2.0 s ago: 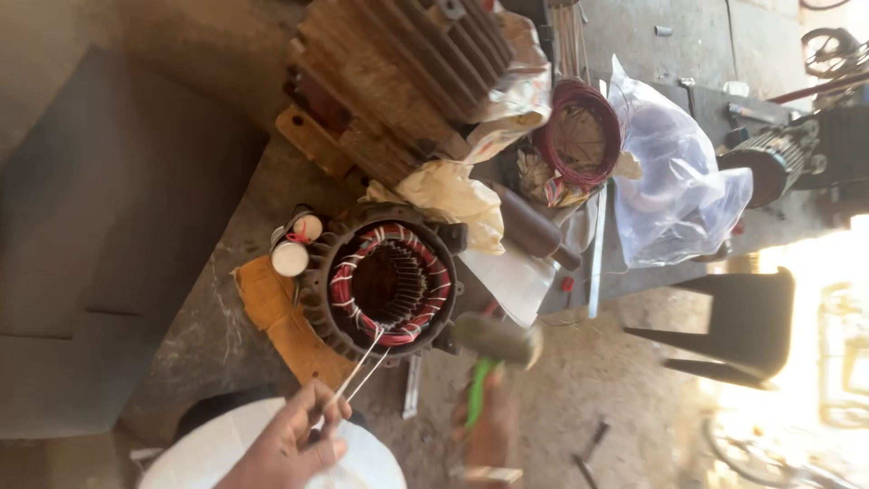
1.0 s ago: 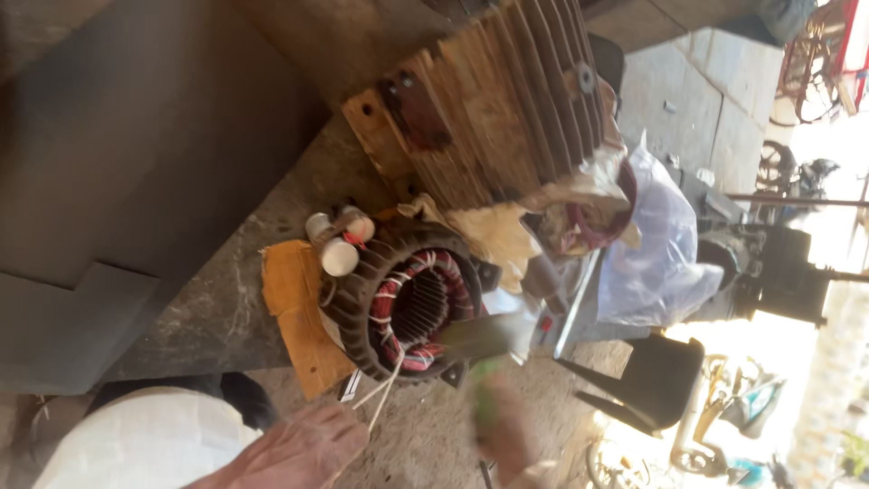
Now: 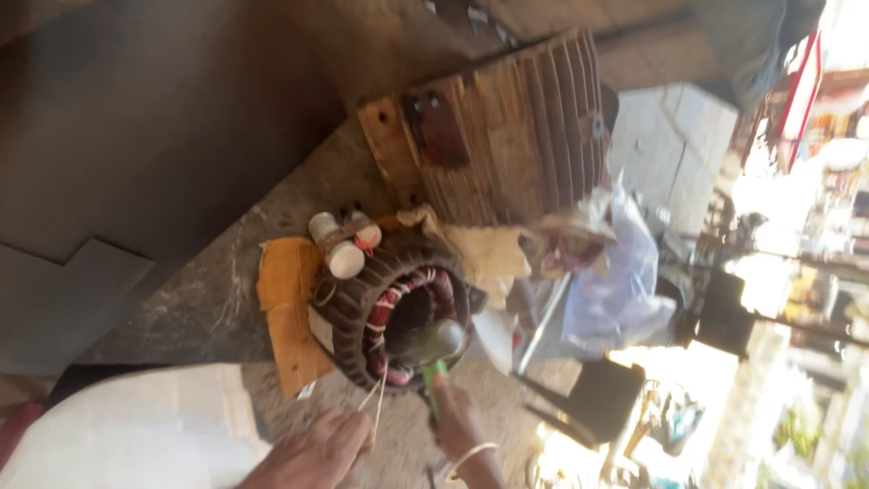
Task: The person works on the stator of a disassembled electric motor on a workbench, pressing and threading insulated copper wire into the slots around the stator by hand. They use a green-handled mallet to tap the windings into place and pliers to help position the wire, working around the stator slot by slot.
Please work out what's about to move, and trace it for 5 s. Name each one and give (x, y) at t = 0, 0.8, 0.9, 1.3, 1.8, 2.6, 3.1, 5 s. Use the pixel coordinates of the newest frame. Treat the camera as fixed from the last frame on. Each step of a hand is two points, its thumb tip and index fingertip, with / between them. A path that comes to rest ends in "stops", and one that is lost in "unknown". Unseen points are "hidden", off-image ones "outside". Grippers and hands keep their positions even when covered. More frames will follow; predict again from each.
green-handled mallet: (428, 353) (441, 338) (435, 312) (411, 326) (382, 378) (314, 400) (436, 343) (416, 335)
white binding string: (376, 394) (369, 395) (371, 384) (363, 387) (348, 368) (324, 337) (382, 372) hidden
left hand: (355, 472)/(359, 449) (355, 470)/(357, 430) (356, 464)/(357, 425) (345, 452)/(344, 419) (360, 416)/(361, 408) (299, 339)/(283, 334) (385, 368)/(367, 360) (361, 327)/(355, 326)
right hand: (446, 373)/(443, 383) (442, 351)/(452, 348) (448, 346)/(456, 348) (420, 340)/(409, 359) (380, 395)/(370, 389) (342, 412)/(342, 411) (437, 368)/(415, 364) outside

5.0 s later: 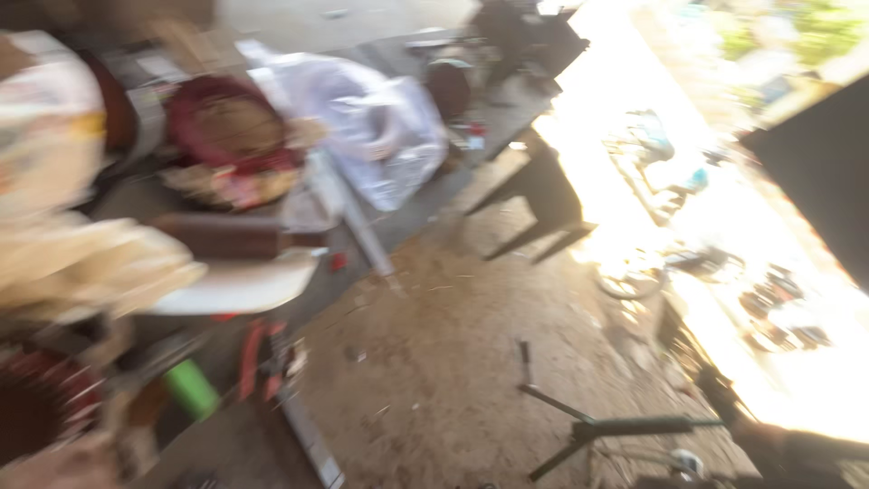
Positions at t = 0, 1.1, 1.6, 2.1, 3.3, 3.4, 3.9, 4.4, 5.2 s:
right hand: (408, 412)/(404, 393) outside outside/(2, 480) outside outside outside outside outside outside/(13, 487)

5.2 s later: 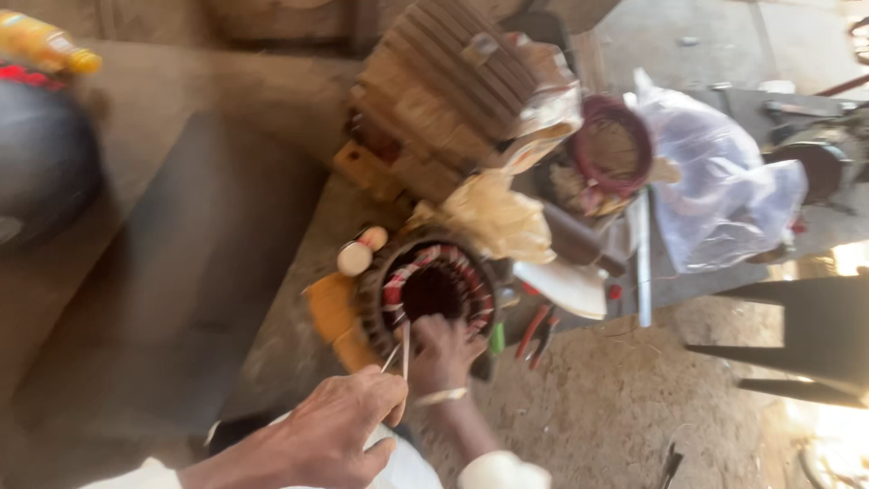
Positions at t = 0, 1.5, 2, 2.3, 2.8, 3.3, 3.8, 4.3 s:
motor stator with red windings: (429, 296) (429, 296) (429, 296) (429, 296) (429, 296) (429, 296) (436, 299) (449, 317)
white binding string: (401, 353) (439, 309) (435, 309) (434, 307) (430, 311) (378, 342) (398, 379) (440, 399)
left hand: (389, 428)/(384, 407) (388, 316)/(381, 315) (388, 315)/(383, 307) (390, 306)/(383, 306) (403, 314)/(397, 304) (356, 407)/(351, 375) (404, 480)/(381, 454) (447, 488)/(436, 478)
right hand: (402, 332)/(414, 330) (386, 358)/(408, 320) (378, 359)/(404, 317) (384, 357)/(401, 316) (381, 359)/(403, 318) (379, 365)/(410, 320) (395, 373)/(414, 330) (511, 303)/(523, 290)

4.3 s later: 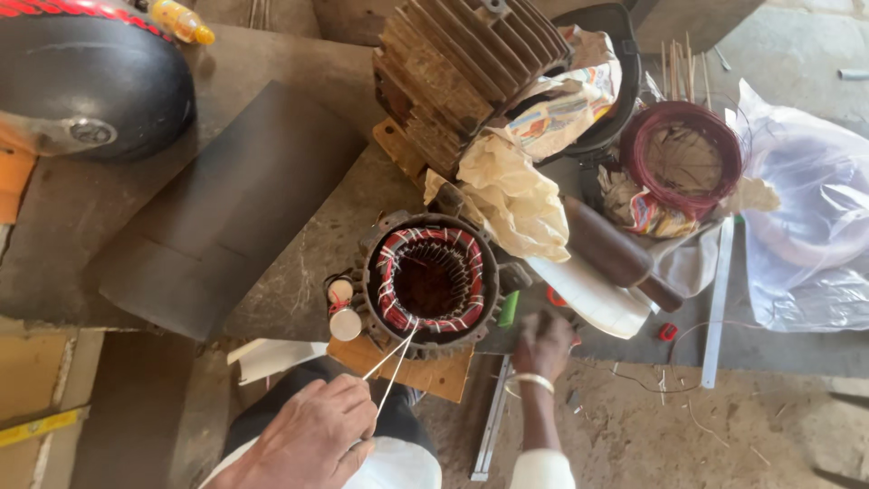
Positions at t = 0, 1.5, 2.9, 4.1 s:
green-handled mallet: (512, 293) hidden (471, 326) (482, 382)
white binding string: (391, 361) (391, 321) (390, 323) (375, 331)
left hand: (369, 455)/(359, 437) (377, 387)/(382, 377) (377, 385)/(386, 361) (346, 408)/(331, 379)
right hand: (518, 303)/(538, 295) (557, 360)/(553, 382) (486, 362)/(510, 367) (478, 430)/(495, 432)

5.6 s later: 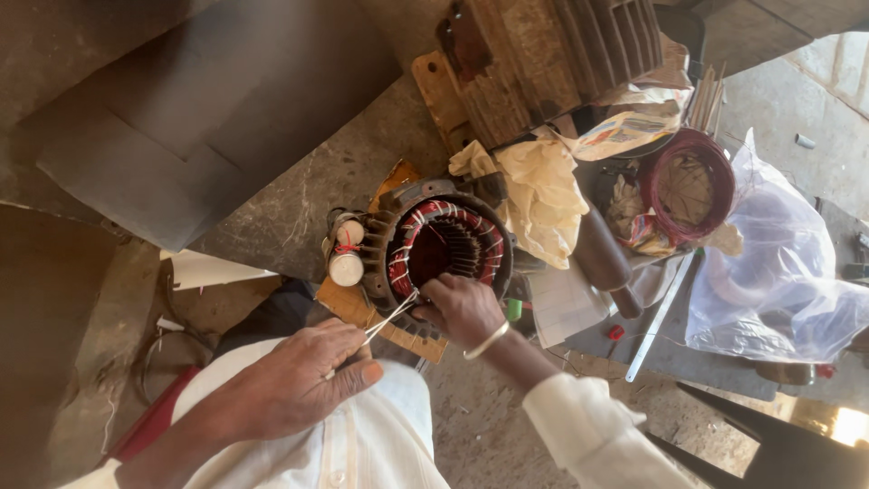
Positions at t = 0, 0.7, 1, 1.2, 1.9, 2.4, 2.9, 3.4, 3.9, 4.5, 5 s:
white binding string: (388, 319) (418, 293) (427, 285) (418, 272) (386, 226) (389, 234) (394, 242) (397, 255) (400, 236) (406, 236) (408, 232)
left hand: (378, 369)/(344, 375) (527, 271)/(518, 263) (498, 241)/(488, 243) (475, 286)/(480, 280) (381, 270)/(379, 253) (377, 275)/(367, 269) (400, 216)/(390, 214) (374, 325)/(354, 328) (411, 306)/(412, 296) (399, 305)/(414, 285) (408, 299)/(401, 290)
right hand: (414, 310)/(430, 301) (422, 328)/(440, 305) (382, 329)/(426, 295) (383, 321)/(421, 294) (378, 307)/(411, 284) (373, 301)/(405, 277) (367, 297)/(404, 276) (377, 305)/(414, 287) (389, 313)/(423, 295) (388, 308)/(420, 292) (375, 308)/(418, 289)

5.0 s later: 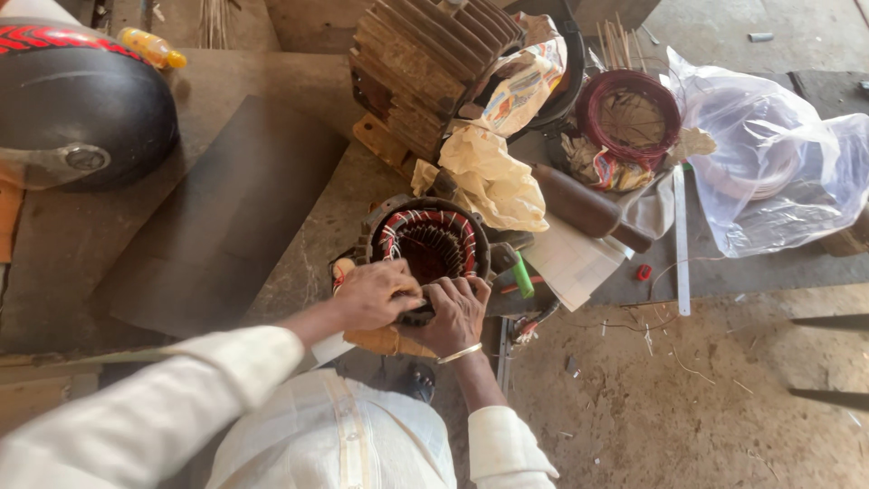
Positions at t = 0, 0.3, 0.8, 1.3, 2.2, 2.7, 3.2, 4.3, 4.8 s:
motor stator with red windings: (428, 254) (428, 254) (428, 254) (428, 254) (428, 254) (428, 254) (428, 254) (434, 254) (441, 228)
white binding string: (395, 253) (372, 306) (427, 262) (416, 246) (370, 250) (388, 258) (390, 253) (349, 340) (409, 332)
left hand: (414, 306)/(408, 302) (318, 341)/(318, 321) (457, 237)/(450, 214) (404, 275)/(393, 270) (386, 257)/(362, 228) (378, 265)/(395, 258) (294, 340)/(297, 349) (316, 321)/(312, 325) (384, 377)/(384, 375)
right hand: (394, 327)/(423, 296) (396, 328)/(419, 295) (381, 330)/(410, 283) (382, 324)/(402, 290) (372, 323)/(397, 284) (378, 326)/(404, 289) (378, 328)/(404, 290) (369, 318)/(407, 293) (452, 287)/(457, 253)

